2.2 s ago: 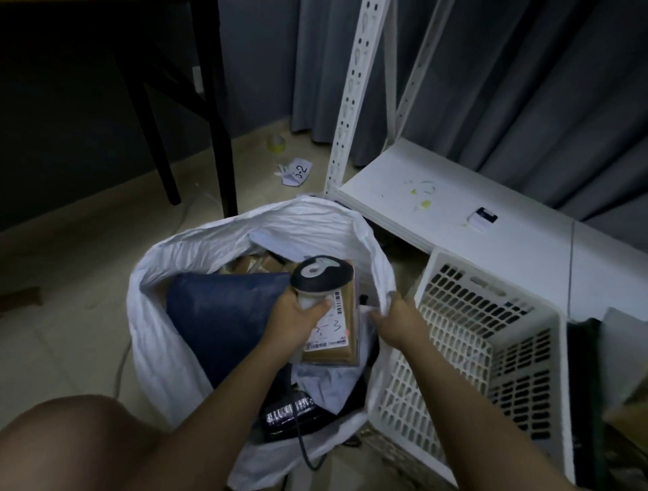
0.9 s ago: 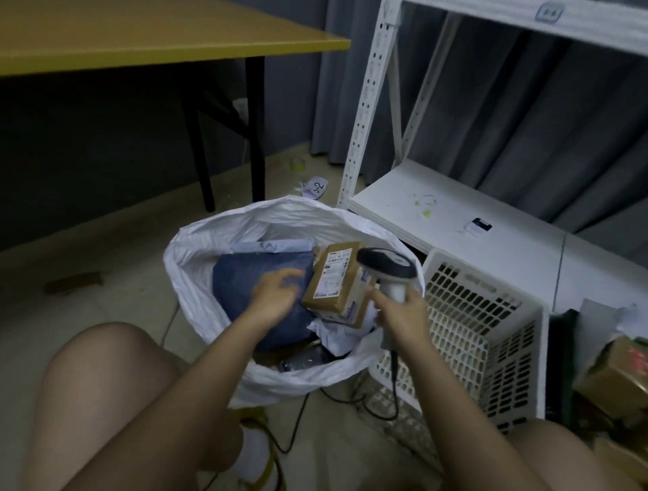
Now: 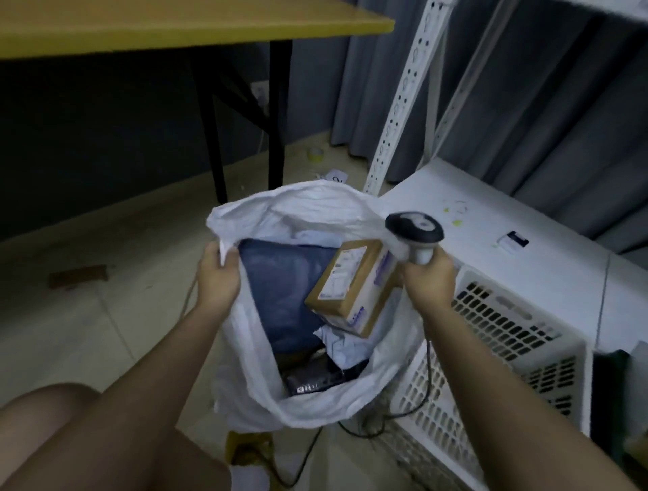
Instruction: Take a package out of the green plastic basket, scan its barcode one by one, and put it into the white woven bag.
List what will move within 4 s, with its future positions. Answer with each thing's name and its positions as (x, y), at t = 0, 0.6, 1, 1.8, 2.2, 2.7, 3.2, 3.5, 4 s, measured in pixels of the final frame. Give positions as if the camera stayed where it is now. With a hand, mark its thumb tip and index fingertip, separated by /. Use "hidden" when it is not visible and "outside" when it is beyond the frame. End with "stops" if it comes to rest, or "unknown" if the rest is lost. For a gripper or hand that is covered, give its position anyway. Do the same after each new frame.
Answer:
handheld barcode scanner: (415, 231) (468, 231) (450, 234) (507, 264) outside outside outside outside outside
white woven bag: (316, 304) (315, 303) (315, 305) (320, 309) (347, 331) stops
left hand: (233, 242)/(237, 246) (239, 190)/(243, 197) (248, 226)/(221, 210) (261, 247)/(253, 205) (542, 355)/(558, 337) outside outside outside outside
right hand: (410, 261)/(413, 251) (447, 261)/(459, 253) (435, 265)/(448, 262) (468, 287)/(482, 292) outside outside outside outside outside

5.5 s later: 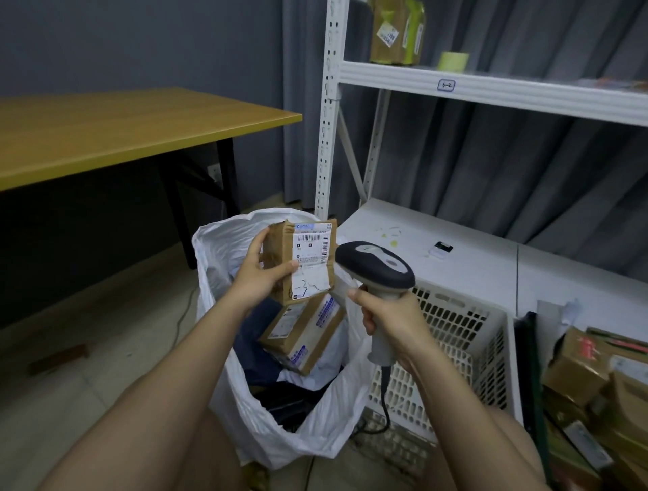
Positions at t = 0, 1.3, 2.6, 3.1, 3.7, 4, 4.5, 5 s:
handheld barcode scanner: (376, 269) outside (596, 290) (419, 214) (370, 241) (382, 252) (398, 257) (542, 298)
small cardboard box with white label: (302, 259) (251, 276) stops
flat cardboard box with yellow-marked label: outside outside (478, 295) (348, 240) (313, 232) (319, 236) (277, 238) (295, 273)
left hand: (296, 261)/(270, 226) (561, 360)/(563, 344) (466, 303)/(447, 258) (332, 243)/(313, 241) (309, 247)/(282, 217) (316, 250)/(289, 218) (284, 259)/(257, 239) (408, 287)/(410, 274)
right hand: (350, 291)/(360, 309) (640, 401)/(645, 417) (541, 300)/(563, 297) (380, 228)/(394, 223) (353, 268)/(361, 274) (359, 274)/(370, 286) (374, 271)/(382, 288) (505, 307)/(510, 317)

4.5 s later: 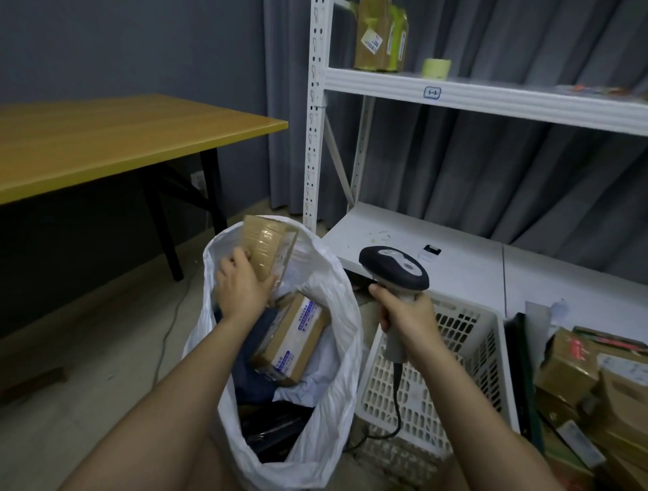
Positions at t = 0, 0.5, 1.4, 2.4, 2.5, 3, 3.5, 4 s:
handheld barcode scanner: (394, 270) (537, 307) outside (520, 261) (480, 243) (359, 253) (353, 275) (504, 286)
flat cardboard box with yellow-marked label: (267, 250) (285, 283) stops
cardboard box with red tape: (569, 364) (569, 364) (576, 356) (443, 238) (401, 234) (288, 239) (279, 243) (267, 317)
left hand: (276, 274)/(246, 254) (404, 299)/(405, 285) (606, 377)/(551, 342) (425, 273)/(401, 242) (393, 273)/(370, 237) (278, 256)/(254, 245) (273, 257)/(244, 244) (376, 291)/(367, 260)
right hand: (370, 286)/(379, 303) (502, 317)/(507, 327) outside/(647, 387) (479, 264)/(484, 264) (434, 254)/(445, 252) (342, 276)/(349, 284) (331, 299)/(345, 316) (472, 300)/(477, 312)

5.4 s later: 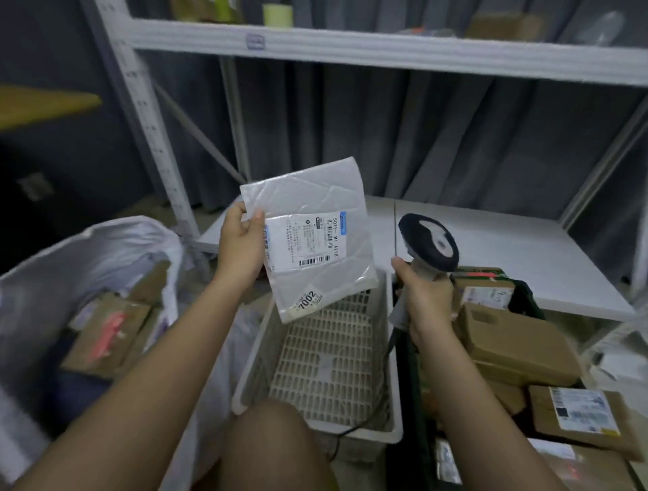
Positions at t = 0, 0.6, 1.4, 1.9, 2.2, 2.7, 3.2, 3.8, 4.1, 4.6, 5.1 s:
handheld barcode scanner: (428, 244) (246, 216) (158, 301) (164, 299) (170, 298) (206, 296) (186, 282) (232, 276) (212, 256) (199, 251) (223, 262)
white woven bag: (111, 349) (111, 349) (111, 349) (111, 349) (111, 349) (111, 349) (106, 380) (106, 373) (108, 367) (122, 370) (112, 374)
white bubble mailer marked 7002: (312, 238) (152, 257) (104, 249) (96, 249) (94, 257) (87, 307) outside (143, 329) (138, 363) (153, 363) (149, 351)
left hand: (258, 208)/(261, 211) (89, 285)/(81, 257) (54, 279)/(42, 258) (52, 279)/(37, 258) (48, 286)/(35, 266) (29, 344)/outside outside (102, 357)/(108, 342) (126, 346)/(120, 322) (170, 394)/(169, 337) (175, 359)/(168, 330)
right hand: (394, 257)/(410, 258) (215, 250)/(229, 250) (132, 338)/(149, 347) (142, 335)/(153, 348) (141, 334)/(155, 342) (183, 324)/(197, 329) (169, 317)/(192, 298) (210, 310)/(221, 302) (191, 281)/(210, 276) (201, 287)/(205, 281) (204, 294)/(216, 294)

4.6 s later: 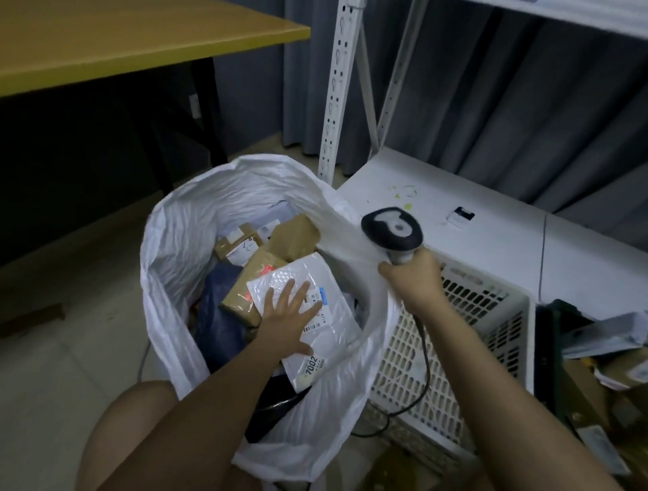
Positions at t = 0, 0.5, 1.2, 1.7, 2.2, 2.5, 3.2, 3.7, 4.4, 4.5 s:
handheld barcode scanner: (392, 231) (420, 253) outside outside outside outside outside outside (506, 267) (500, 268)
white woven bag: (268, 309) (263, 307) (259, 329) stops
grey poly mailer marked 010: (605, 335) (605, 335) (624, 340) (638, 344) (624, 326) (637, 324) (563, 350) (468, 274) (399, 225) (397, 227)
left hand: (312, 352)/(320, 298) (324, 323)/(317, 289) (586, 332)/(596, 311) outside/(638, 353) (631, 343)/(618, 330) (639, 317)/(647, 320) outside (425, 267)/(431, 239) (365, 232)/(348, 206) (363, 232)/(348, 206)
right hand: (382, 269)/(389, 264) (388, 278)/(404, 284) outside outside outside outside (621, 304)/outside (566, 249)/(592, 251) (450, 291)/(470, 329) (447, 294)/(465, 325)

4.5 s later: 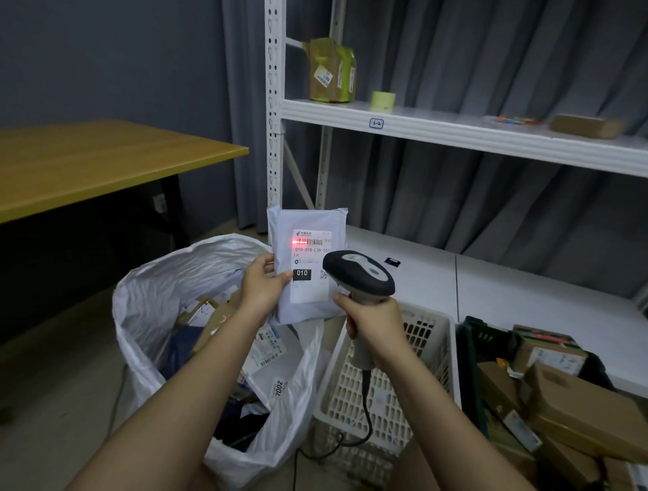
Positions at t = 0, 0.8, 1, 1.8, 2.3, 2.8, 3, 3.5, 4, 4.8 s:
handheld barcode scanner: (358, 274) (330, 282) (323, 284) (477, 327) (505, 406) (484, 397) (488, 396) (483, 400) (484, 401) (475, 388)
grey poly mailer marked 010: (308, 264) (194, 251) (209, 287) (246, 309) hidden hidden hidden hidden hidden hidden
large cardboard box with printed barcode: (585, 411) (585, 411) (585, 411) (585, 411) (585, 411) (586, 414) (582, 412) (575, 413) (566, 410) (547, 405)
left hand: (289, 272)/(278, 257) (177, 271)/(167, 252) (190, 309)/(183, 288) (464, 362)/(469, 343) (505, 435)/(501, 413) (482, 424)/(481, 408) (487, 425)/(488, 407) (483, 431)/(482, 411) (483, 431)/(481, 413) (477, 418)/(474, 400)
right hand: (335, 296)/(346, 311) (313, 298)/(316, 304) (306, 299)/(308, 303) (459, 353)/(461, 336) (567, 456)/(564, 438) (528, 407)/(562, 389) (540, 404)/(549, 392) (535, 407)/(552, 402) (533, 421)/(541, 403) (527, 450)/(517, 398)

